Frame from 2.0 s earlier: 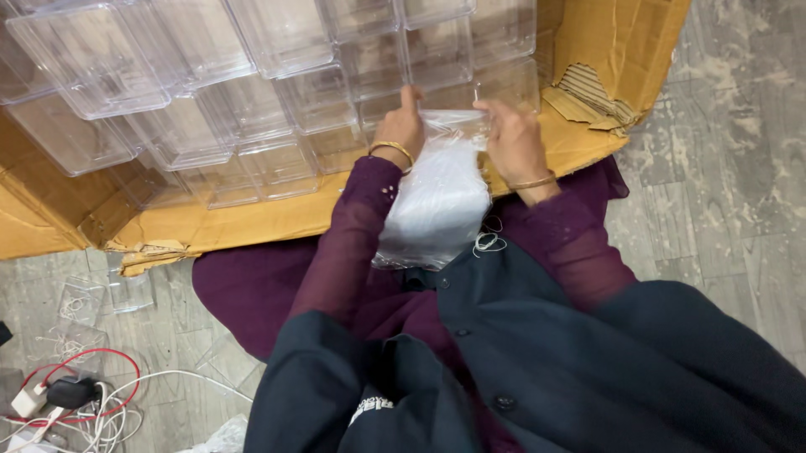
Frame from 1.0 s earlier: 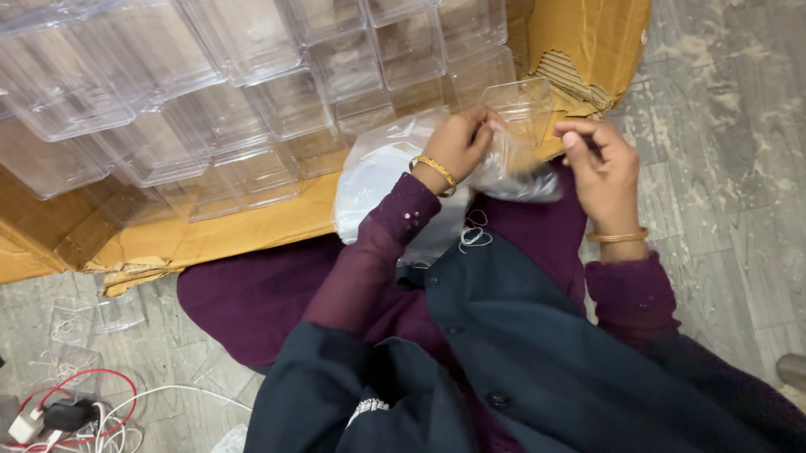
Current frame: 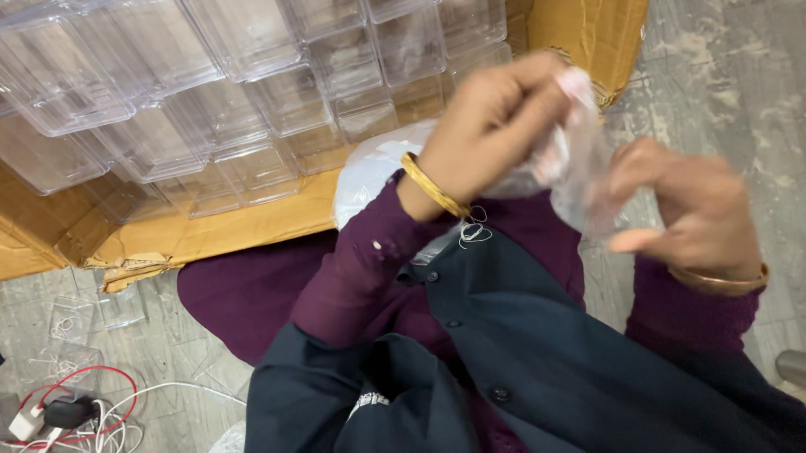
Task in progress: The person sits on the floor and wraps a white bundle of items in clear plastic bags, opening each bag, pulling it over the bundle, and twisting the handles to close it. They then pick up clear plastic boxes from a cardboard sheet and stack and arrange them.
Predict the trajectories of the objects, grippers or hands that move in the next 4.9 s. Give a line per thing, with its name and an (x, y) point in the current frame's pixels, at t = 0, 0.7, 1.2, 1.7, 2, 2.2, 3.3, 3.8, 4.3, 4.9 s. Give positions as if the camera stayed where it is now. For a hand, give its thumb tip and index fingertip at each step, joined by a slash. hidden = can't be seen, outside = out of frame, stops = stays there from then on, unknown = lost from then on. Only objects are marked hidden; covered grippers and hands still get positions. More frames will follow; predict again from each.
clear plastic bag: (573, 157) (590, 142) (650, 234) (550, 229) (645, 163) (632, 141) hidden hidden hidden hidden
clear plastic box: (514, 113) (511, 118) (593, 193) (562, 235) (645, 165) (631, 140) hidden hidden hidden hidden
clear plastic bag: hidden hidden hidden hidden hidden hidden (397, 148) (400, 149) (475, 113) (560, 197)
clear plastic box: (479, 65) (479, 65) (479, 65) (479, 65) (479, 65) (479, 65) (479, 65) (479, 65) (482, 79) (583, 183)
left hand: (575, 84)/(573, 111) (497, 123)/(486, 113) (537, 133)/(550, 129) (551, 114)/(555, 106) (410, 109)/(396, 110) (372, 136)/(351, 141) (378, 113)/(383, 111) (369, 98)/(380, 121) (451, 86)/(442, 92) (541, 137)/(543, 134)
right hand: (618, 236)/(613, 205) (548, 117)/(549, 106) (620, 142)/(611, 127) (592, 187)/(545, 169) (689, 139)/(681, 143) (674, 119)/(667, 123) (407, 111)/(402, 113) (421, 109)/(420, 127) (515, 54)/(509, 45) (618, 154)/(615, 149)

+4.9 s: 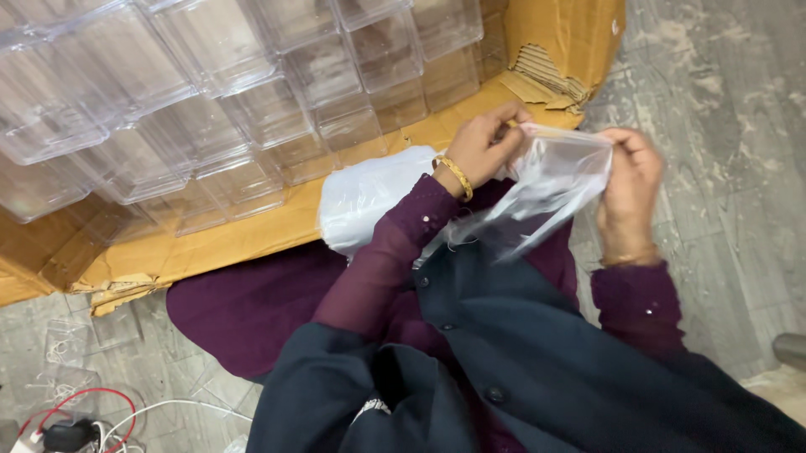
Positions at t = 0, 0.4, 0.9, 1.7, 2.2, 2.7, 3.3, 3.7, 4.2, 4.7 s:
clear plastic bag: (548, 189) (532, 211) (620, 135) hidden hidden hidden hidden hidden hidden hidden
clear plastic box: (569, 174) (541, 226) (617, 138) hidden hidden hidden hidden hidden hidden hidden
clear plastic bag: hidden hidden (496, 156) (463, 131) (434, 121) (404, 51) (572, 182) (526, 214) (634, 106) hidden
clear plastic box: hidden hidden hidden hidden hidden outside (549, 170) (539, 230) (634, 106) hidden
left hand: (524, 130)/(526, 126) (542, 100)/(536, 100) (522, 129)/(523, 111) (475, 95)/(475, 83) (370, 81)/(381, 95) outside (497, 127)/(498, 126) (541, 103)/(529, 108) (350, 149)/(345, 149) (352, 152)/(358, 144)
right hand: (604, 141)/(601, 137) (582, 162)/(532, 160) (682, 113)/(655, 113) (494, 104)/(492, 101) (502, 90)/(492, 105) outside (583, 149)/(573, 134) (572, 166)/(538, 173) (686, 103)/(687, 99) (474, 91)/(467, 79)

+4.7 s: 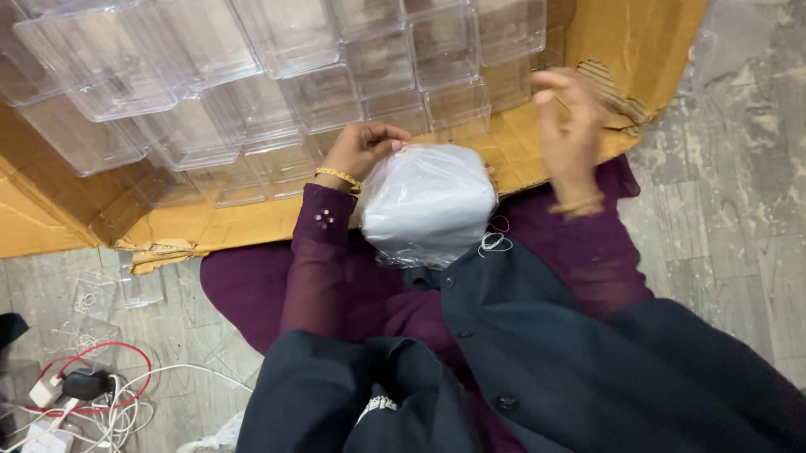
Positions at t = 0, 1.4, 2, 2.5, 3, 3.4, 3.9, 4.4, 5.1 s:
clear plastic bag: (416, 164) (430, 163) (453, 148) (456, 164) (549, 144) (598, 198) (583, 241) (733, 47) hidden
clear plastic box: (457, 109) (457, 109) (457, 109) (454, 125) (555, 129) (618, 195) (595, 241) (738, 46) hidden
left hand: (399, 145)/(406, 138) (395, 129)/(389, 145) (425, 108)/(424, 96) (429, 145)/(419, 145) (499, 118)/(501, 103) (560, 161)/(570, 156) (606, 133)/(604, 123) (383, 138)/(381, 137) (392, 152)/(390, 136)
right hand: (536, 101)/(531, 88) (474, 122)/(480, 138) (500, 102)/(487, 85) (500, 135)/(496, 116) (613, 144)/(612, 107) (653, 178)/(647, 174) (637, 190)/(611, 170) (792, 63)/(782, 56) (421, 156)/(417, 151)

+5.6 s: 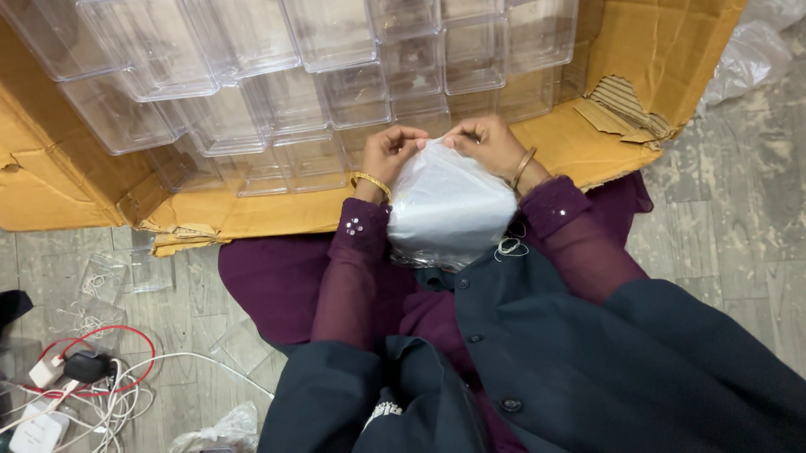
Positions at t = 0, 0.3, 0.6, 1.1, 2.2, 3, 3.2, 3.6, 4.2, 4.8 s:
clear plastic bag: (443, 174) (445, 171) (447, 172) (448, 167) (491, 142) (605, 245) (642, 226) (721, 156) hidden hidden
clear plastic box: hidden hidden hidden hidden (498, 110) (614, 253) (644, 233) (728, 153) hidden hidden
left hand: (424, 145)/(424, 135) (426, 144)/(426, 133) (429, 144)/(427, 141) (424, 140)/(430, 141) (451, 106)/(446, 102) (618, 138)/(615, 131) (610, 146)/(608, 122) (519, 182)/(513, 159) (519, 187)/(516, 172) (622, 418)/(705, 442)
right hand: (449, 142)/(445, 142) (452, 133)/(445, 137) (452, 131)/(440, 132) (456, 122)/(450, 120) (558, 134)/(534, 102) (658, 211)/(613, 196) (704, 189)/(667, 178) (778, 177)/(754, 177) outside (484, 141)/(484, 126)

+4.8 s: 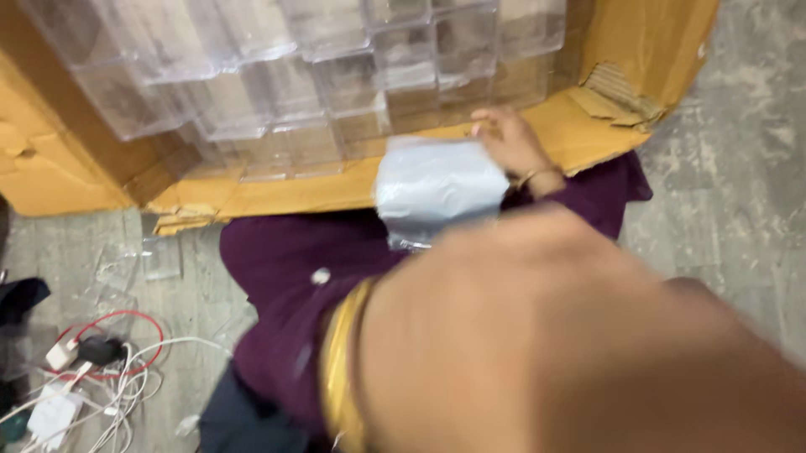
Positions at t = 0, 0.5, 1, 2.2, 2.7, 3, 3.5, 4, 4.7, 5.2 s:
clear plastic box: hidden hidden hidden hidden hidden hidden hidden (345, 10) (341, 10) (451, 96)
left hand: (567, 349)/(643, 362) (235, 283)/(236, 277) (208, 402)/(182, 427) (205, 430)/outside (182, 359)/(141, 396) (218, 204)/(202, 190) (327, 134)/(324, 136) (264, 124)/(205, 118) (277, 125)/(243, 108) (322, 122)/(302, 112)
right hand: (477, 128)/(477, 113) (499, 120)/(493, 113) (507, 93)/(501, 91) (516, 90)/(507, 86) (516, 86)/(507, 83) (514, 91)/(508, 87) (505, 103)/(500, 98) (477, 81)/(470, 71) (360, 11)/outside (467, 101)/(478, 58)

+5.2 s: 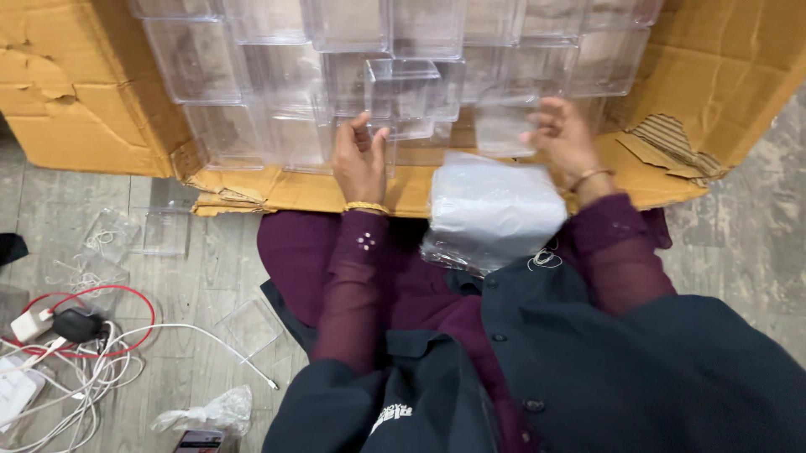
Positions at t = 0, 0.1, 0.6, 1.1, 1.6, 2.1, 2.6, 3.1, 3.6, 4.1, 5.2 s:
bundle of plastic bags: (494, 213) (494, 213) (494, 213) (494, 213) (494, 213) (494, 213) (498, 225) (498, 219) (513, 222) (520, 231) (494, 250)
clear plastic box: (506, 128) (487, 131) hidden hidden hidden hidden hidden hidden hidden hidden hidden
clear plastic box: (405, 91) (421, 99) (456, 133) (576, 137) (536, 134) (535, 131) (540, 138) stops
left hand: (386, 131)/(367, 118) (396, 133)/(378, 120) (423, 142)/(412, 134) (368, 136)/(353, 102) (342, 145)/(304, 120) (467, 137)/(433, 111) (456, 141)/(418, 117) (432, 148)/(424, 119) (431, 148)/(430, 120) (463, 238)/(455, 199) (440, 242)/(430, 218)
right hand: (520, 136)/(536, 98) (505, 145)/(516, 111) (508, 141)/(504, 117) (561, 146)/(589, 125) (528, 143)/(557, 136) (541, 135)/(567, 122) (511, 192)/(512, 173) (509, 187)/(502, 169) (528, 227)/(507, 175) (539, 238)/(532, 197) (509, 219)/(508, 147)

